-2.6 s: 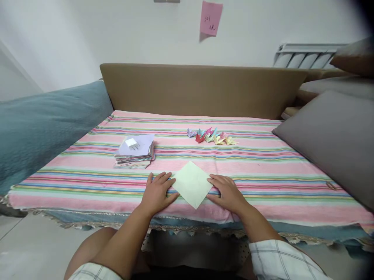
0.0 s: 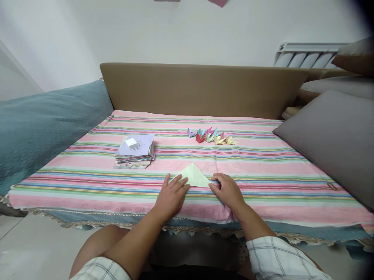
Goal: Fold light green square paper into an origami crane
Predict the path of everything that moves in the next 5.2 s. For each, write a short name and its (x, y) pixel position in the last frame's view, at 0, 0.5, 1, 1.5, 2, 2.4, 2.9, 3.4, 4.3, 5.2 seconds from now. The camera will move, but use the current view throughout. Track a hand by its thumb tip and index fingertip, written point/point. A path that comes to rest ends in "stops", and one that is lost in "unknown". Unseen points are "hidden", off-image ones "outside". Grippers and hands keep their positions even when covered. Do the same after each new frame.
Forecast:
light green origami paper: (193, 177) (191, 177) (191, 177) (191, 177) (191, 177) (192, 178) (193, 178) (193, 177) (191, 181) (192, 191)
left hand: (184, 192)/(191, 187) (198, 210)/(201, 191) (197, 211)/(201, 190) (198, 210)/(202, 192) (196, 210)/(205, 193) (179, 205)/(185, 186) (176, 185)/(174, 175) (175, 184)/(174, 173) (168, 189)/(175, 188) (179, 202)/(182, 183)
right hand: (212, 184)/(211, 180) (207, 189)/(203, 182) (201, 195)/(197, 182) (215, 188)/(211, 178) (213, 188)/(210, 184) (213, 186)/(210, 183) (209, 187)/(208, 181) (211, 186)/(209, 180) (216, 189)/(208, 187) (209, 190)/(205, 183)

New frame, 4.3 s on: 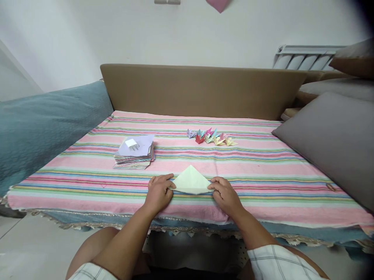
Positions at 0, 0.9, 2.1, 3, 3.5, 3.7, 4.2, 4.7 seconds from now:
light green origami paper: (191, 182) (191, 192) (196, 181) (191, 182) (190, 178) (190, 177) (192, 178) (192, 184)
left hand: (168, 190)/(175, 189) (179, 203)/(182, 184) (178, 176)/(173, 181) (183, 181)/(181, 174) (181, 180)/(180, 173) (184, 183)/(179, 188) (186, 190)/(186, 184) (183, 194)/(188, 185)
right hand: (216, 190)/(208, 188) (208, 191)/(205, 184) (215, 179)/(214, 174) (193, 189)/(190, 182) (192, 186)/(189, 178) (191, 185)/(189, 179) (191, 185)/(189, 179) (195, 186)/(193, 185)

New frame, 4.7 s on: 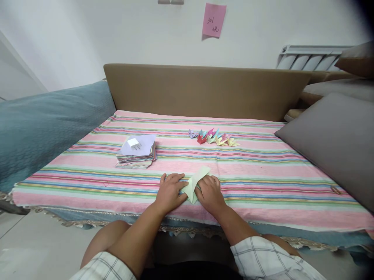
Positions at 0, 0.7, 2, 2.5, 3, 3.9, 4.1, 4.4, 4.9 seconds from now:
right hand: (196, 186)/(195, 185) (195, 191)/(190, 182) (208, 180)/(215, 167) (203, 182)/(202, 179) (201, 186)/(199, 179) (205, 186)/(194, 183) (203, 187)/(195, 189) (200, 190)/(197, 192) (205, 186)/(197, 183)

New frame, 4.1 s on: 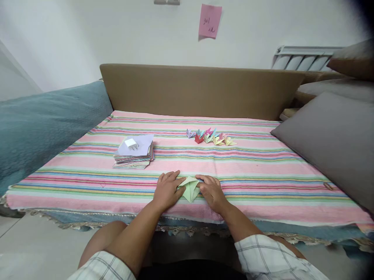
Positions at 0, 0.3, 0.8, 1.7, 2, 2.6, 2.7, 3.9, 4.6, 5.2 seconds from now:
left hand: (184, 188)/(186, 178) (184, 188)/(186, 178) (181, 191)/(190, 182) (186, 190)/(191, 182) (185, 190)/(190, 179) (181, 193)/(183, 185) (180, 194)/(182, 187) (194, 211)/(196, 186) (186, 197)/(188, 185) (190, 198)/(187, 181)
right hand: (200, 186)/(193, 188) (197, 189)/(195, 191) (203, 185)/(194, 182) (196, 189)/(190, 180) (196, 190)/(190, 178) (202, 189)/(197, 188) (202, 189)/(198, 188) (203, 192)/(195, 190) (203, 192)/(196, 190) (203, 194)/(196, 185)

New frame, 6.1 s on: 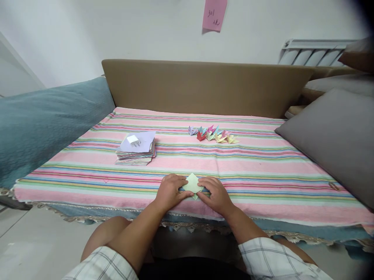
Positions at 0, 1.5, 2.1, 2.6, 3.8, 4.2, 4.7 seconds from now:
left hand: (193, 195)/(189, 183) (186, 184)/(189, 178) (190, 177)/(186, 182) (190, 175)/(187, 180) (183, 176)/(184, 177) (179, 183)/(185, 182) (186, 184)/(189, 185)
right hand: (198, 192)/(197, 185) (201, 185)/(195, 179) (198, 178)/(197, 180) (201, 176)/(199, 175) (197, 186)/(191, 185) (194, 188)/(191, 183) (193, 188)/(190, 180)

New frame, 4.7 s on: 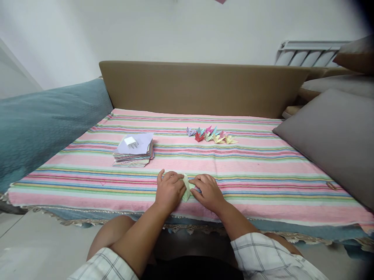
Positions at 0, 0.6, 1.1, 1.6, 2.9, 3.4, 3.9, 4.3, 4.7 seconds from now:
left hand: (184, 185)/(187, 187) (190, 190)/(192, 187) (192, 204)/(189, 197) (190, 194)/(189, 191) (193, 189)/(190, 182) (193, 190)/(188, 188) (186, 193)/(185, 191) (185, 190)/(183, 191) (184, 189)/(181, 191)
right hand: (191, 190)/(188, 182) (193, 189)/(191, 184) (192, 190)/(190, 190) (193, 188)/(190, 188) (198, 187)/(194, 179) (201, 188)/(196, 185) (197, 188)/(195, 190) (198, 186)/(197, 187) (199, 185)/(200, 184)

